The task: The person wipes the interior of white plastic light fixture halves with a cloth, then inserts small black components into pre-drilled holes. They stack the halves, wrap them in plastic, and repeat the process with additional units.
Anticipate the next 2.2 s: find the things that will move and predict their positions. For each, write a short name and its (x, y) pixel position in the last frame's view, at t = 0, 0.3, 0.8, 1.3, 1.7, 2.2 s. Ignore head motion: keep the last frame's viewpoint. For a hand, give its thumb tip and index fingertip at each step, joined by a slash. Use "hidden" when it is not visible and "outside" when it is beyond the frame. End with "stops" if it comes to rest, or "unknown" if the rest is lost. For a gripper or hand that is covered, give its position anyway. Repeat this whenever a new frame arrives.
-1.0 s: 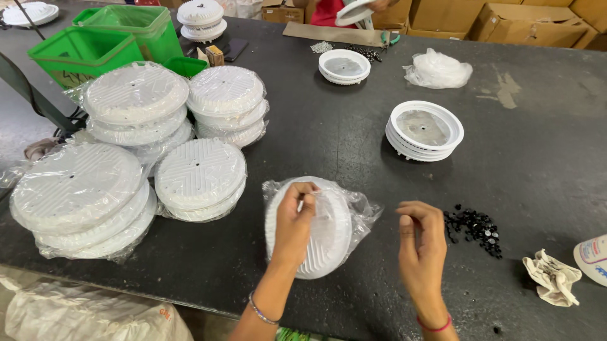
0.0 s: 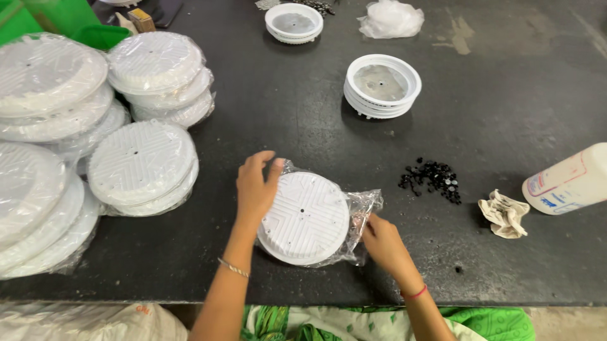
white round ribbed light fixture half: (303, 217) (302, 218) (347, 198) (368, 207) (357, 210) (356, 208)
clear plastic bag: (321, 218) (320, 220) (282, 198) (286, 202) (300, 170) (295, 235)
left hand: (284, 164)/(275, 159) (287, 167)/(285, 177) (236, 154)/(245, 155) (269, 196)/(270, 183) (283, 165)/(289, 163) (288, 223)/(287, 219)
right hand: (358, 224)/(357, 218) (350, 223)/(347, 218) (390, 214)/(385, 215) (411, 226)/(405, 227) (398, 238)/(393, 239) (362, 323)/(363, 277)

